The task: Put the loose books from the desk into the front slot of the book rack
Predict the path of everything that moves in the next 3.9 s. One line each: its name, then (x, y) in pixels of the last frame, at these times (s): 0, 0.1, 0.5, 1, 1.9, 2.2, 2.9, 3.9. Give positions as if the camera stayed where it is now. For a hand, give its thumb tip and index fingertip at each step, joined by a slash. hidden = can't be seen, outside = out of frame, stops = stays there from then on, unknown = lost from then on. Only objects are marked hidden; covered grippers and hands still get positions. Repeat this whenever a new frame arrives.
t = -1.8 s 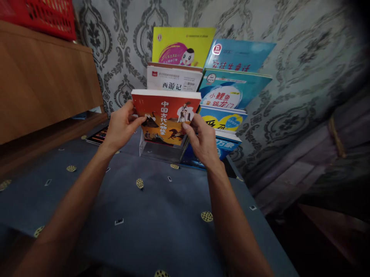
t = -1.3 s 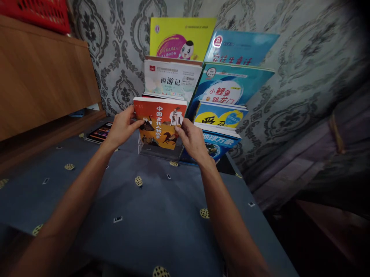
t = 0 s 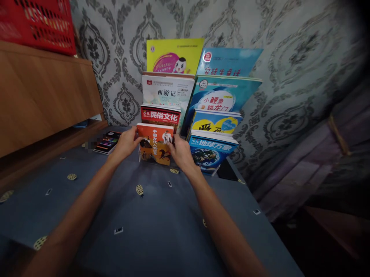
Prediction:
left hand: (142, 137)/(140, 133) (142, 138)/(141, 135) (144, 139)/(142, 137) (144, 140)/(143, 138) (144, 140)/(144, 137) (143, 140)/(143, 137) (144, 140)/(142, 137) (139, 147)/(138, 135)
right hand: (170, 142)/(169, 140) (170, 142)/(171, 140) (170, 145)/(173, 142) (171, 144)/(173, 140) (171, 144)/(173, 142) (171, 144)/(173, 142) (171, 145)/(173, 141) (170, 154)/(177, 142)

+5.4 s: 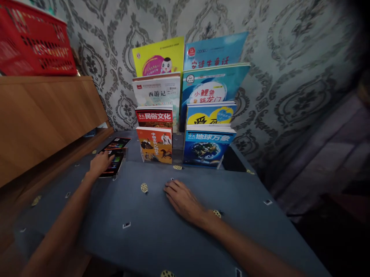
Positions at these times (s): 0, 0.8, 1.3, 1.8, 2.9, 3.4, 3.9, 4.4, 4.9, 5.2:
black and orange lion book: (111, 163) (123, 185) (166, 214) (193, 216) (193, 216) (185, 215) (179, 215) (180, 217) (187, 218) (190, 216)
left hand: (114, 156)/(109, 156) (129, 182)/(130, 172) (168, 216)/(173, 197) (191, 224)/(195, 211) (190, 222)/(199, 208) (162, 167)/(174, 171) (163, 171)/(173, 176) (167, 179)/(175, 181) (177, 200)/(181, 194) (192, 251)/(193, 207)
right hand: (167, 193)/(163, 193) (167, 195)/(163, 195) (175, 202)/(167, 195) (186, 202)/(180, 187) (241, 253)/(223, 240) (169, 219)/(162, 202) (161, 219)/(148, 212) (172, 269)/(151, 261) (222, 260)/(206, 253) (239, 255)/(222, 249)

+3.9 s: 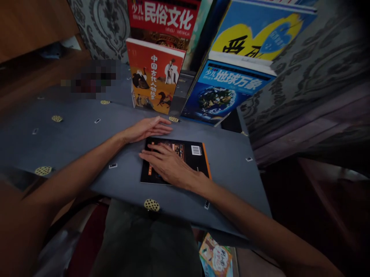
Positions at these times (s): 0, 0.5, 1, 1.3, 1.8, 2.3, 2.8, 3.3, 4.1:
black and orange lion book: (175, 162) (177, 163) (178, 163) (179, 162) (180, 162) (180, 162) (202, 148) (180, 163) (174, 158)
left hand: (160, 116)/(170, 125) (165, 125)/(172, 131) (172, 149)/(175, 144) (177, 188)/(185, 156) (177, 192)/(194, 181) (162, 182)/(176, 169) (163, 152)/(170, 158) (176, 135)/(171, 140) (175, 139)/(175, 142)
right hand: (151, 163)/(138, 157) (157, 198)/(139, 194) (204, 195)/(190, 190) (220, 194)/(206, 189) (218, 177)/(206, 170) (213, 168)/(202, 162) (244, 142)/(214, 142) (214, 156)/(208, 149) (185, 156)/(178, 146)

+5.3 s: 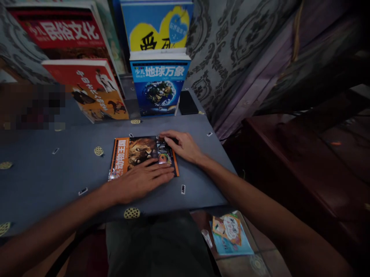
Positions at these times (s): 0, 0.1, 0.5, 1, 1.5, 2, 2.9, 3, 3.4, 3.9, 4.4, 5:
black and orange lion book: (143, 158) (142, 157) (140, 158) (139, 160) (139, 159) (137, 160) (135, 159) (133, 159) (125, 155) stops
left hand: (152, 179)/(175, 179) (148, 180)/(171, 177) (129, 173)/(141, 172) (129, 165)/(135, 161) (130, 165)/(137, 159) (130, 163)/(137, 159) (156, 165)/(150, 144) (155, 170)/(152, 145) (147, 154)/(147, 144) (150, 151)/(148, 147) (149, 148)/(148, 147) (151, 151)/(147, 147)
right hand: (165, 138)/(158, 136) (165, 140)/(158, 137) (167, 177)/(159, 174) (103, 151)/(100, 144) (131, 129)/(128, 128) (137, 160)/(126, 146) (162, 127)/(156, 127) (163, 127)/(156, 126) (165, 125)/(158, 126) (167, 126)/(159, 126) (167, 126)/(160, 125) (164, 132)/(156, 129)

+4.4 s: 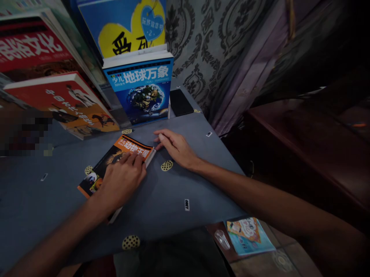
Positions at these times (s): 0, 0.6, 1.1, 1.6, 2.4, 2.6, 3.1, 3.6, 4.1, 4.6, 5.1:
black and orange lion book: (117, 172) (116, 172) (114, 172) (118, 164) (118, 162) (117, 162) (115, 165) (111, 167) (120, 166) (119, 167) (113, 161)
left hand: (143, 162)/(142, 160) (145, 165)/(141, 160) (132, 158)/(134, 152) (128, 161)/(129, 150) (122, 194)/(134, 179) unknown
right hand: (159, 135)/(151, 135) (155, 143)/(147, 140) (146, 162)/(134, 151) (138, 143)/(130, 134) (139, 147)/(130, 139) (139, 152)/(129, 146) (139, 168)/(126, 163) (132, 191)/(128, 192) (134, 146)/(131, 135) (135, 157)/(134, 141) (127, 150)/(132, 134)

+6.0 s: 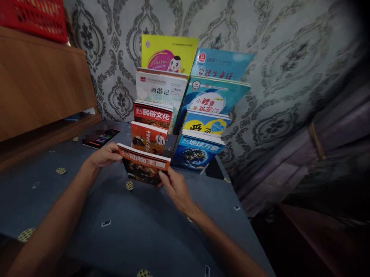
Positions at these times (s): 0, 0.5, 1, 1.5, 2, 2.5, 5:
black and orange lion book: (143, 166) (151, 131) (151, 137) (149, 143) stops
left hand: (123, 159)/(127, 157) (134, 124)/(136, 119) (135, 130)/(137, 127) (134, 134)/(135, 132) (134, 134)/(134, 136) (133, 133)/(135, 134) (105, 147)/(101, 145)
right hand: (159, 172)/(153, 170) (169, 131)/(165, 126) (167, 136)/(162, 128) (163, 140)/(160, 140) (165, 144)/(163, 144) (165, 147)/(163, 146) (161, 164)/(163, 150)

